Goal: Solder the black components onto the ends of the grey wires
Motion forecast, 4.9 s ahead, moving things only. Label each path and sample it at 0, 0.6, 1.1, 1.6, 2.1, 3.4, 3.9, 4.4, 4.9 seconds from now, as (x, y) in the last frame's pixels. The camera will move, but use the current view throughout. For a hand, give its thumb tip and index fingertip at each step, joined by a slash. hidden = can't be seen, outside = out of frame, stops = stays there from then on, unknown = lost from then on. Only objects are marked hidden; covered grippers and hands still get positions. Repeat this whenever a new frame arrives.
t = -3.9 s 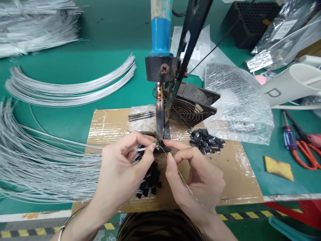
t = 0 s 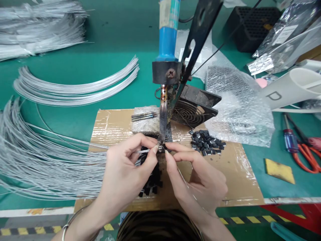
thin silver solder wire: (189, 189) (189, 190) (246, 161) hidden hidden hidden (197, 191) (189, 196) (186, 190)
pair of grey wires: (92, 145) (92, 145) (77, 151) hidden hidden hidden hidden hidden hidden
pair of grey wires: hidden hidden hidden hidden hidden (48, 138) (73, 169) (75, 167) (71, 168)
left hand: (157, 148)/(160, 153) (158, 149)/(160, 153) (128, 157)/(131, 156) (110, 106)/(108, 106) (114, 88)/(109, 90) (90, 169)/(80, 179) (126, 176)/(125, 181) (129, 172)/(123, 183) (122, 173)/(117, 184)
right hand: (172, 156)/(170, 160) (170, 159)/(170, 163) (267, 155)/(239, 147) (258, 159)/(222, 145) (251, 153)/(220, 146) (218, 163)/(203, 166) (173, 171)/(172, 185) (171, 173)/(167, 185) (164, 178)/(163, 187)

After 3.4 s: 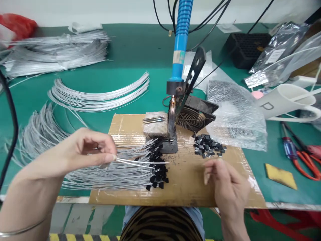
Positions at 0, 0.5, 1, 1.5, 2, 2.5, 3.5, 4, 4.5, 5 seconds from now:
thin silver solder wire: hidden (199, 182) (192, 187) (190, 181) (192, 181) (193, 184) (206, 168) (191, 178) (191, 174) (192, 174)
pair of grey wires: (88, 131) (101, 156) (102, 155) (100, 154) (101, 155) (110, 151) (109, 148) (111, 155) stops
left hand: (113, 157)/(105, 165) (138, 167)/(137, 172) (141, 164)/(135, 174) (136, 164)/(131, 174) (141, 167)/(138, 173) (164, 164)/(160, 175) (160, 169)/(158, 179) (160, 163)/(160, 170) (160, 163)/(160, 171) (160, 169)/(159, 176)
right hand: (217, 161)/(205, 165) (178, 165)/(177, 177) (176, 167)/(173, 178) (171, 169)/(170, 179) (169, 169)/(172, 181) (170, 167)/(168, 175) (184, 161)/(180, 165) (170, 165)/(164, 165) (169, 166)/(164, 165) (170, 166)/(167, 171)

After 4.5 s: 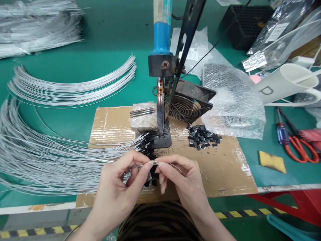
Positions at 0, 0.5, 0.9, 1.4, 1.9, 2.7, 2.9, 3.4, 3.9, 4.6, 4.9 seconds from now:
thin silver solder wire: (185, 173) (186, 173) (186, 173) (187, 172) (187, 172) (187, 172) (186, 172) (187, 170) (188, 171) (211, 172) (210, 172)
pair of grey wires: (86, 159) (86, 161) (85, 160) (87, 170) (87, 161) (87, 160) (88, 166) (88, 170) (88, 169) (90, 161) (91, 160)
left hand: (150, 163)/(151, 171) (151, 169)/(151, 176) (151, 168)/(151, 173) (150, 166)/(153, 170) (151, 167)/(152, 170) (151, 162)/(151, 166) (151, 163)/(152, 166) (152, 166)/(155, 169) (152, 165)/(154, 167) (152, 162)/(153, 161) (153, 162)/(155, 161)
right hand: (160, 166)/(155, 165) (161, 165)/(159, 171) (163, 166)/(159, 170) (164, 163)/(160, 166) (164, 163)/(160, 164) (165, 162)/(158, 161) (161, 164)/(158, 163) (164, 164)/(161, 168) (165, 162)/(161, 166) (187, 149)/(186, 147) (191, 145)/(193, 143)

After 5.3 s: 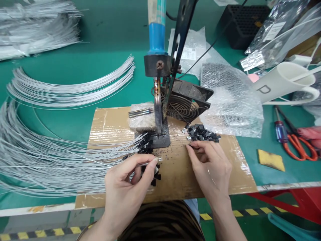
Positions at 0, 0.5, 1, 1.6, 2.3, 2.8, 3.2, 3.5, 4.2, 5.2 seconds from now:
thin silver solder wire: (209, 172) (206, 170) (191, 172) (191, 173) hidden hidden (184, 153) (178, 153) (187, 162) (188, 163)
pair of grey wires: (89, 161) (90, 160) (90, 160) (92, 158) (92, 160) (93, 159) (94, 157) (93, 154) (94, 149) (91, 148)
small black component: (191, 144) (179, 153) (160, 160) (161, 160) (161, 150) (160, 146) (160, 145) (159, 143) (158, 138) (159, 138)
left hand: (152, 162)/(153, 163) (150, 160)/(150, 161) (154, 161)/(155, 166) (156, 159)/(158, 166) (155, 151)/(155, 156) (154, 148)/(154, 153) (155, 147)/(155, 150) (154, 145)/(154, 148) (153, 141)/(155, 143) (153, 139)/(155, 142)
right hand: (190, 145)/(191, 146) (180, 150)/(178, 151) (163, 154)/(159, 154) (165, 154)/(159, 154) (190, 154)/(184, 159) unknown

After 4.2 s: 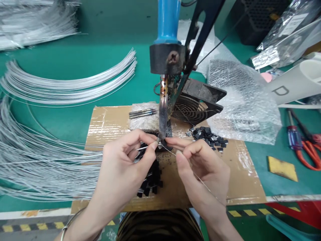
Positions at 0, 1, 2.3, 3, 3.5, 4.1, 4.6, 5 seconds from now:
thin silver solder wire: (195, 174) (196, 176) (193, 177) (192, 178) (192, 179) (191, 181) (191, 183) (191, 185)
right hand: (176, 154)/(182, 163) (177, 153)/(183, 163) (174, 155)/(178, 165) (173, 156)/(177, 164) (173, 157)/(177, 164) (171, 158)/(176, 164) stops

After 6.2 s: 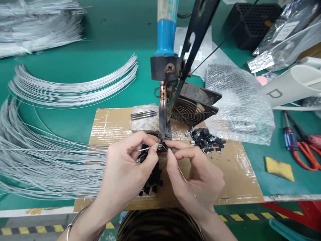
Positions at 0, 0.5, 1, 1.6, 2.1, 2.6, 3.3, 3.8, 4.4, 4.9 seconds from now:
thin silver solder wire: (188, 183) (187, 185) (188, 185) (187, 186) (188, 187) (205, 180) hidden hidden hidden hidden
pair of grey wires: (89, 151) (88, 151) (89, 151) (88, 151) (89, 151) (78, 162) (64, 163) hidden hidden hidden
small black component: (162, 147) (162, 147) (163, 147) (162, 147) (162, 148) (154, 154) hidden hidden hidden hidden
left hand: (157, 147)/(160, 151) (156, 147)/(161, 151) (157, 147)/(161, 152) (156, 147)/(160, 152) (156, 148)/(159, 152) (148, 155)/(148, 160) (134, 160)/(139, 156) (114, 92)/(112, 91) (118, 93)/(116, 96) (111, 88)/(109, 92)
right hand: (170, 157)/(171, 160) (170, 157)/(170, 161) (170, 156)/(171, 159) (169, 156)/(170, 159) (169, 157)/(170, 160) (236, 150)/(216, 147) (254, 155)/(218, 145) (250, 152)/(217, 148) (238, 152)/(213, 150) (236, 152)/(213, 151)

